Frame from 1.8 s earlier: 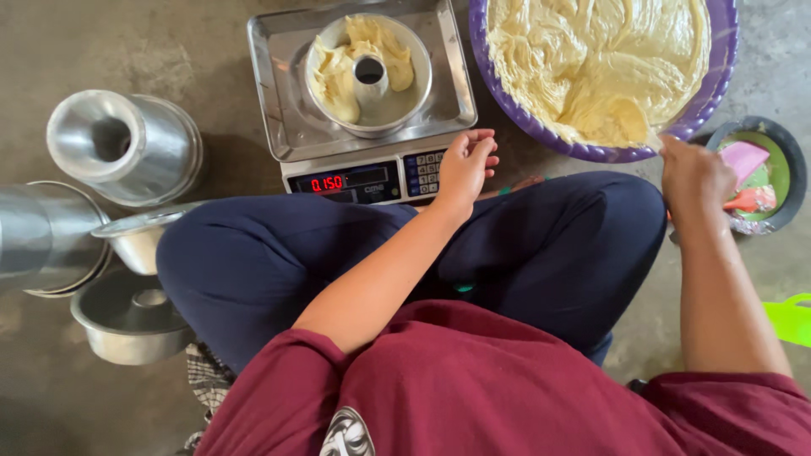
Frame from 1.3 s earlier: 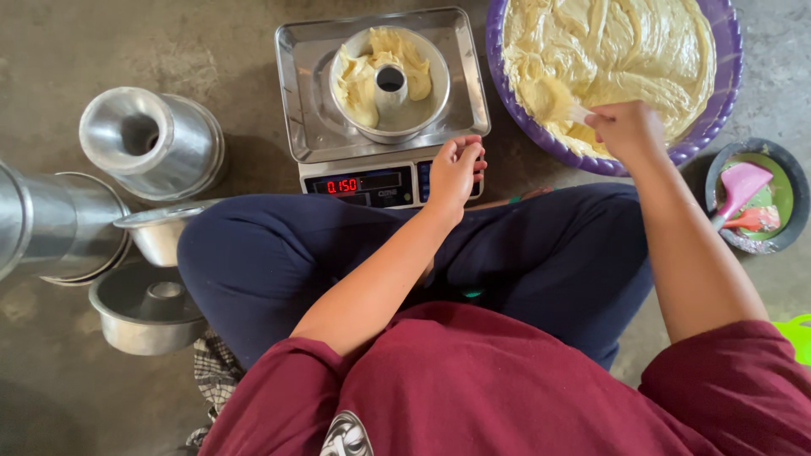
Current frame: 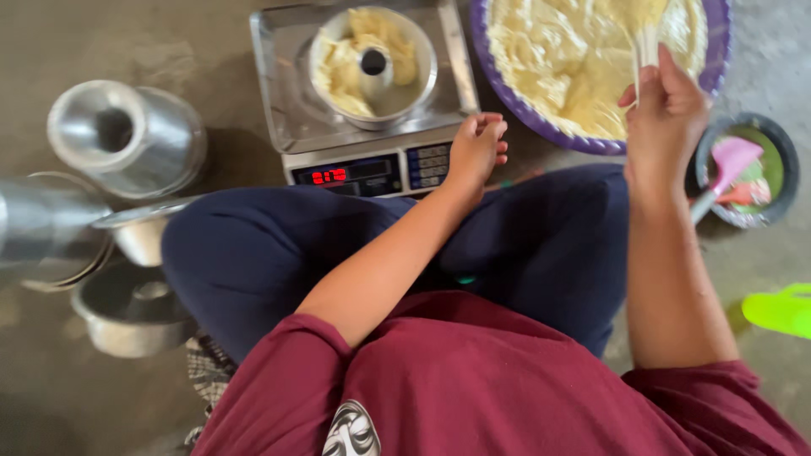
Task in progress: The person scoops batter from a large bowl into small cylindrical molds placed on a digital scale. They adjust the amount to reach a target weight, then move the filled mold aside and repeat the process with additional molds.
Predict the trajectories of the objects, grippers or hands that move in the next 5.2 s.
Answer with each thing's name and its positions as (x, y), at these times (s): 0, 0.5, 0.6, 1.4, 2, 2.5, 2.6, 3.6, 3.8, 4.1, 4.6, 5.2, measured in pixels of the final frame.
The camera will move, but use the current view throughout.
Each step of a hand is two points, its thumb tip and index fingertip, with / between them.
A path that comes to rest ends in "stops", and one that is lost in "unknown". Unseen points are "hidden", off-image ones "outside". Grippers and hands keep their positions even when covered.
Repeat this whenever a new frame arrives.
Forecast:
white plastic spatula: (646, 35) (643, 111) (631, 123) (561, 42) (578, 53) (546, 54) (524, 34) (358, 53) (361, 62) (353, 54) (350, 28) (351, 37)
small aluminum tube mold: (373, 67) (373, 67) (373, 67) (373, 67) (373, 67) (373, 67) (373, 67) (369, 68) (364, 65) (367, 64) (368, 77) (362, 82)
left hand: (502, 124)/(501, 119) (540, 129)/(537, 124) (532, 125)/(531, 121) (363, 141)/(362, 140) (454, 123)/(456, 124) (447, 133)/(447, 128) (411, 136)/(411, 134) (355, 109)/(339, 91) (354, 106)/(335, 90) (359, 109)/(340, 92) (331, 105)/(327, 97) (326, 109)/(324, 103)
right hand: (644, 75)/(650, 47) (674, 129)/(665, 120) (657, 144)/(651, 130) (594, 58)/(584, 43) (607, 67)/(599, 50) (558, 68)/(553, 58) (539, 63)/(533, 43) (367, 36)/(365, 34) (372, 27)/(381, 21) (371, 41)/(369, 20) (360, 16)/outside (350, 18)/outside

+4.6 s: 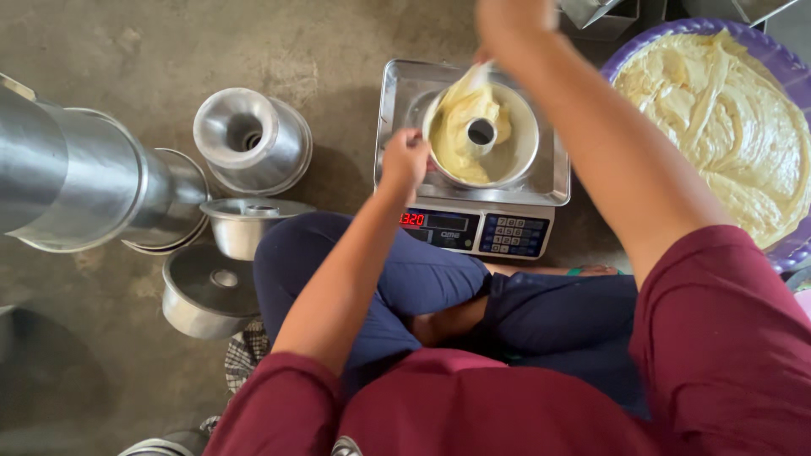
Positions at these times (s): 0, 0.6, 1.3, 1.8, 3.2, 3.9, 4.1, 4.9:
white plastic spatula: (471, 81) (471, 90) (498, 85) (503, 86) (516, 103) (497, 122) (496, 97) outside
small aluminum tube mold: (480, 133) (473, 136) (471, 124) (470, 119) (476, 126) (477, 121) (479, 111) outside
left hand: (428, 143)/(425, 133) (423, 146)/(422, 139) (434, 164)/(428, 160) (434, 158)/(433, 156) (396, 153)/(392, 142) (436, 149)/(422, 144) (448, 139)/(437, 141) (351, 19)/outside
right hand: (484, 73)/(498, 42) (475, 73)/(491, 57) (530, 71)/(537, 73) (539, 77)/(538, 79) (546, 145)/(517, 150) (526, 161)/(503, 165) (522, 142)/(501, 145) (429, 16)/(410, 21)

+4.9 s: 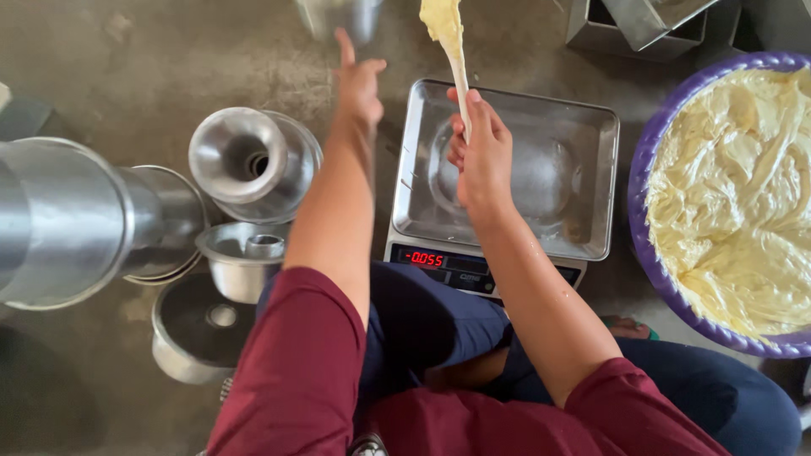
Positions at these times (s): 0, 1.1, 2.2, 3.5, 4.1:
white plastic spatula: (454, 53) (539, 112) (750, 268) outside (741, 278)
small aluminum tube mold: (251, 162) (394, 124) (602, 227) (643, 250) (646, 275)
left hand: (379, 64)/(338, 38) (368, 159)/(379, 138) (565, 256)/(558, 244) (615, 271)/(594, 251) (621, 300)/(590, 266)
right hand: (475, 98)/(452, 97) (528, 166)/(506, 147) (797, 307)/(763, 283) outside outside

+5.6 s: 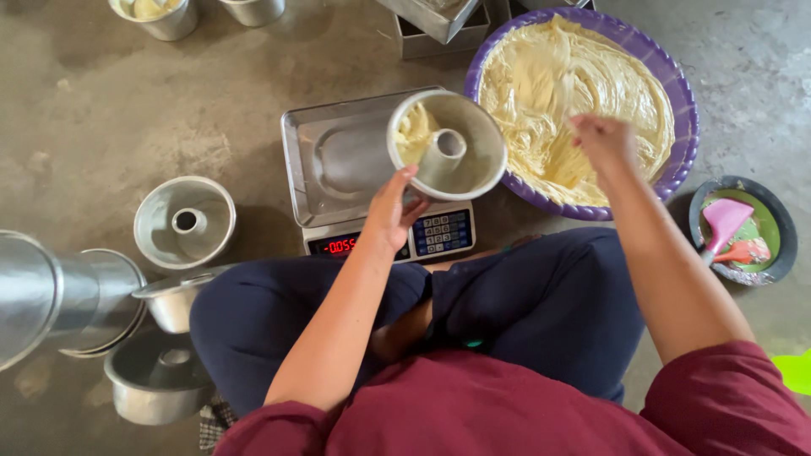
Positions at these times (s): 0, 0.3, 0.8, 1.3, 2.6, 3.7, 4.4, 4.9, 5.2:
white plastic spatula: (560, 101) (511, 97) (473, 121) (613, 88) (457, 119) (434, 115) (627, 106) (583, 171) (545, 138)
small aluminum tube mold: (446, 146) (473, 146) (465, 155) (459, 152) (415, 149) (375, 153) stops
left hand: (409, 170)/(413, 174) (448, 172)/(430, 172) (422, 179)/(426, 178) (431, 188)/(434, 184) (399, 185)/(401, 181) (430, 211)/(437, 208) (487, 167)/(492, 166) (489, 183)/(493, 184) (384, 204)/(396, 210)
right hand: (576, 120)/(570, 119) (559, 95)/(562, 93) (521, 112)/(515, 113) (619, 127)/(618, 127) (494, 133)/(486, 118) (454, 156)/(439, 149) (636, 135)/(634, 98) (613, 191)/(599, 191) (572, 145)/(566, 137)

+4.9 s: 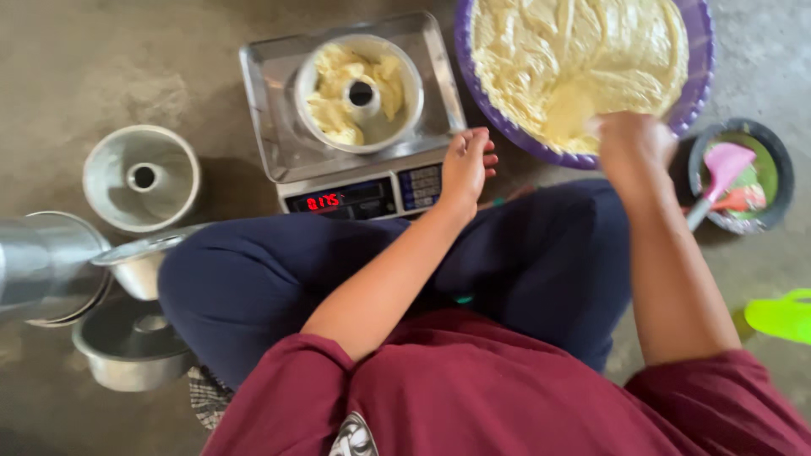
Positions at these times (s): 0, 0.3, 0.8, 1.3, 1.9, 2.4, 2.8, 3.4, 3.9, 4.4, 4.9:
white plastic spatula: (583, 117) (546, 78) (349, 117) (335, 90) (332, 56) (318, 98) (313, 54) (313, 69) (334, 48) (374, 71) (466, 32)
small aluminum tube mold: (359, 94) (359, 94) (359, 107) (356, 103) (356, 103) (356, 110) (324, 102) (329, 101) (333, 92) stops
left hand: (484, 131)/(487, 132) (370, 155)/(382, 161) (328, 138)/(327, 130) (329, 136)/(322, 121) (315, 120)/(315, 112) (305, 111)/(311, 102) (306, 134)/(303, 132) (291, 117)/(287, 113) (311, 123)/(304, 123) (333, 142)/(330, 142) (457, 142)/(451, 132)
right hand: (612, 139)/(598, 139) (575, 85)/(568, 77) (357, 94)/(363, 93) (326, 77)/(330, 54) (337, 47)/(339, 26) (315, 81)/(312, 64) (328, 36)/(334, 15) (335, 56)/(334, 49) (356, 35)/(362, 32) (395, 60)/(401, 68) (529, 52)/(518, 39)

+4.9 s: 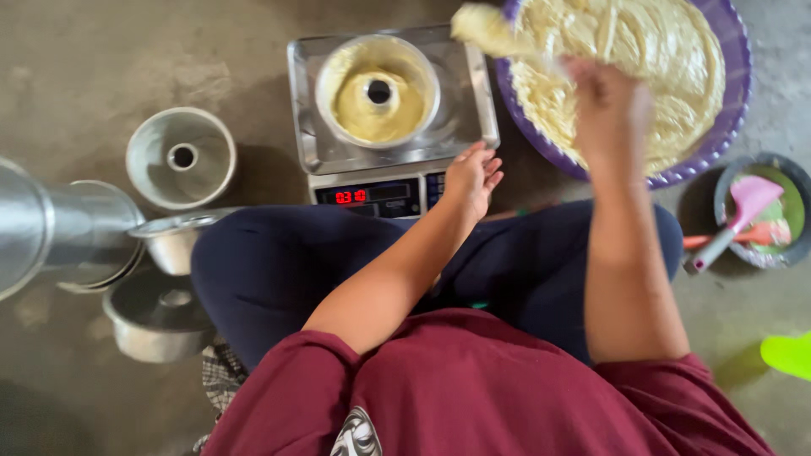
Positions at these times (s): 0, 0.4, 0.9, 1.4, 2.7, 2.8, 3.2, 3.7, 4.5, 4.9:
white plastic spatula: (520, 46) (604, 152) (617, 136) (515, 61) outside outside (262, 101) outside (565, 98) (581, 99)
small aluminum tube mold: (181, 157) (181, 157) (181, 157) (181, 157) (181, 157) (181, 157) (207, 148) (270, 52) (497, 131) (505, 134)
left hand: (489, 152)/(483, 141) (549, 160)/(548, 151) (531, 167)/(530, 158) (396, 154)/(380, 159) (198, 5)/outside (201, 30)/(191, 14) (177, 140)/(177, 143) (231, 46)/(225, 36) (442, 127)/(442, 125) (447, 130)/(449, 133)
right hand: (581, 71)/(571, 57) (629, 168)/(624, 167) (636, 147)/(634, 152) (532, 99)/(519, 107) outside/(276, 1) (275, 21)/(266, 23) (267, 123)/(264, 129) (386, 32)/(374, 39) (566, 107)/(552, 110) (580, 109)/(565, 111)

